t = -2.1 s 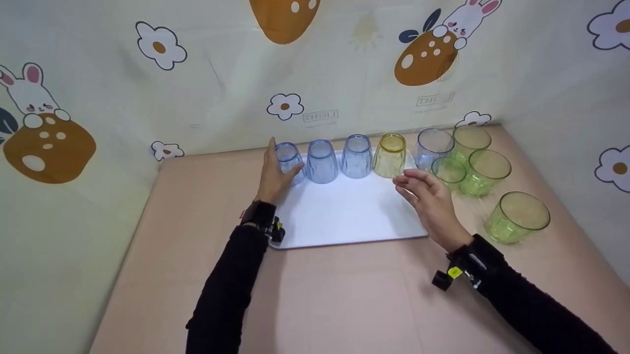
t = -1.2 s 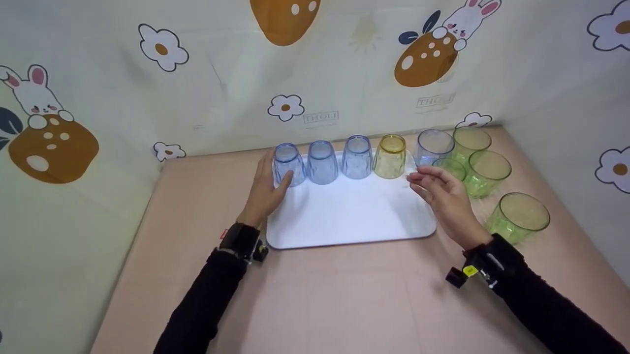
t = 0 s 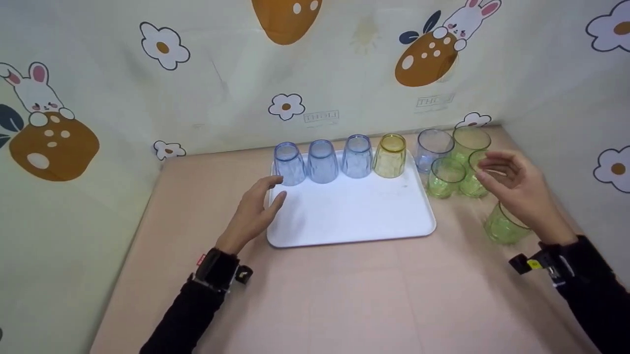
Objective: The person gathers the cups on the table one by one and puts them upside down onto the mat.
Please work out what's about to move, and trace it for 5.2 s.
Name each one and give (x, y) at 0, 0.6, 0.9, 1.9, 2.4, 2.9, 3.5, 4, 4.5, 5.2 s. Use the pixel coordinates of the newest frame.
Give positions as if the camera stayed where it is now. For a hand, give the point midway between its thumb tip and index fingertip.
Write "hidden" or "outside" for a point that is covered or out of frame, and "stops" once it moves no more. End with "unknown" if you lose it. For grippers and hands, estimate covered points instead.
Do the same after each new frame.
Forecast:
green glass cup: (509, 225) (509, 225) (509, 225) (510, 217) (509, 216) (508, 217) (487, 217) (469, 202) (440, 184) (419, 166)
left hand: (281, 189) (282, 194) (283, 196) (290, 202) (288, 203) (289, 205) (290, 207) (296, 207) (312, 203) (317, 185)
right hand: (476, 168) (503, 185) (500, 209) (495, 219) (496, 220) (496, 219) (482, 214) (469, 198) (443, 174) (423, 160)

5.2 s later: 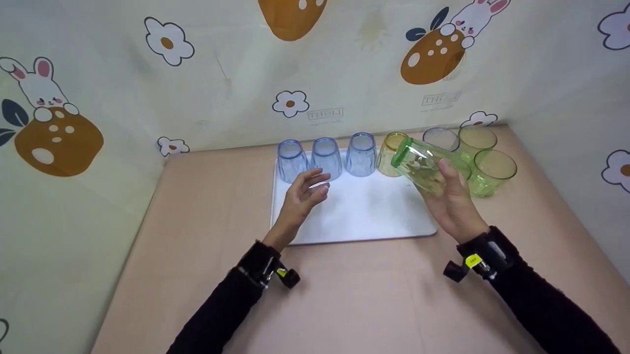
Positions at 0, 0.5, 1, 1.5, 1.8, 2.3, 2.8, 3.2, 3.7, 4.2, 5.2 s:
green glass cup: (425, 165) (399, 170) (373, 175) (353, 183) (350, 185) (346, 187) (340, 190) (329, 193) (313, 194) (297, 194) (289, 190)
left hand: (320, 183) (327, 180) (331, 174) (340, 170) (340, 172) (336, 176) (333, 181) (325, 183) (312, 185) (297, 184) (288, 182)
right hand: (428, 159) (403, 165) (380, 169) (357, 180) (353, 182) (352, 184) (359, 184) (365, 185) (370, 184) (377, 187) (379, 188)

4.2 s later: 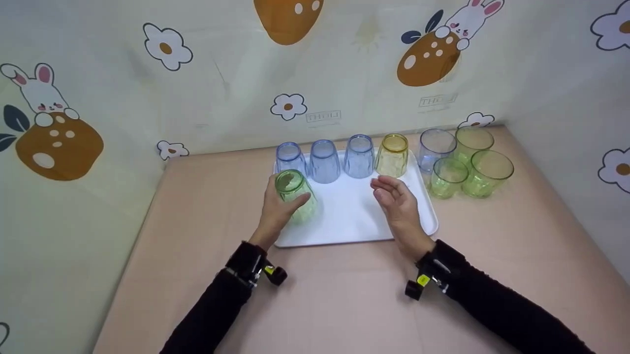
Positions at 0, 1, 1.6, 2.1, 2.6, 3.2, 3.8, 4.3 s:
left hand: (295, 186) (287, 184) (288, 185) (288, 185) (282, 182) (268, 184) (273, 192) (274, 196)
right hand: (375, 188) (377, 189) (377, 191) (380, 191) (386, 192) (410, 190) (458, 165) (483, 154)

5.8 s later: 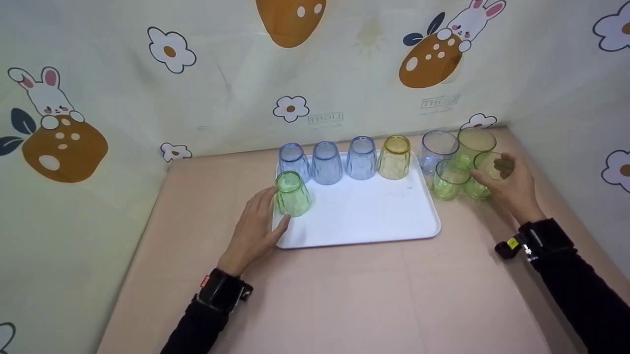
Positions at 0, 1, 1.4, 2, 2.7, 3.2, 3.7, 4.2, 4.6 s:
green glass cup: (489, 175) (500, 169) (503, 162) (494, 159) (473, 161) (459, 162) (444, 162) (429, 165) (412, 165)
left hand: (279, 205) (276, 202) (275, 202) (280, 204) (287, 202) (301, 202) (309, 200) (320, 195) (329, 188)
right hand: (485, 165) (495, 160) (501, 153) (503, 151) (487, 151) (469, 148) (455, 148) (442, 150) (424, 154)

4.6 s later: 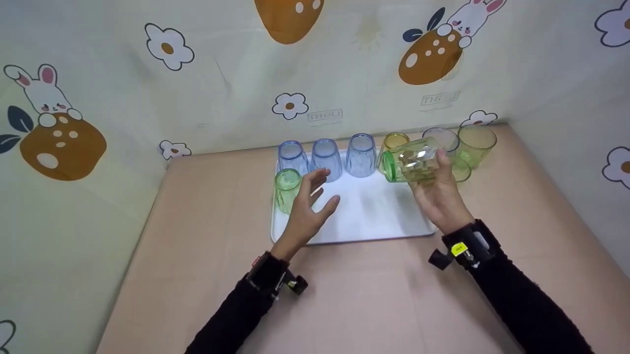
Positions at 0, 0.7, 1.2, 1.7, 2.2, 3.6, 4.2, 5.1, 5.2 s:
green glass cup: (411, 162) (390, 173) (378, 184) (367, 192) (365, 193) (342, 185) (336, 184) stops
left hand: (328, 186) (358, 187) (362, 188) (362, 190) (365, 195) (341, 183) (336, 181) stops
right hand: (423, 151) (403, 159) (389, 166) (378, 174) (376, 176) (393, 181) (401, 182) stops

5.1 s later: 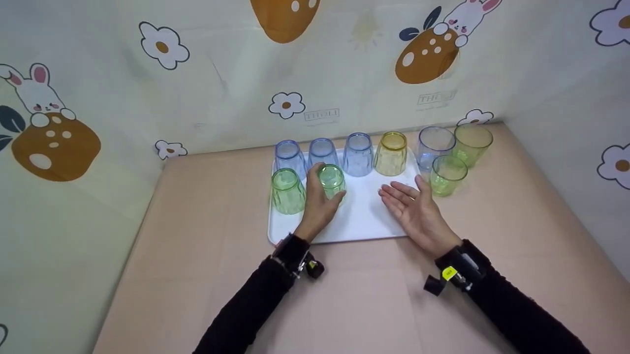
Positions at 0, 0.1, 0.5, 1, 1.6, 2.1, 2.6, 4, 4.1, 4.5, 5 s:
left hand: (329, 180) (328, 179) (325, 178) (324, 178) (325, 176) (331, 177) (336, 192) (348, 222) (349, 223) stops
right hand: (400, 182) (400, 182) (399, 184) (401, 183) (413, 172) (433, 163) (450, 160) (438, 172) stops

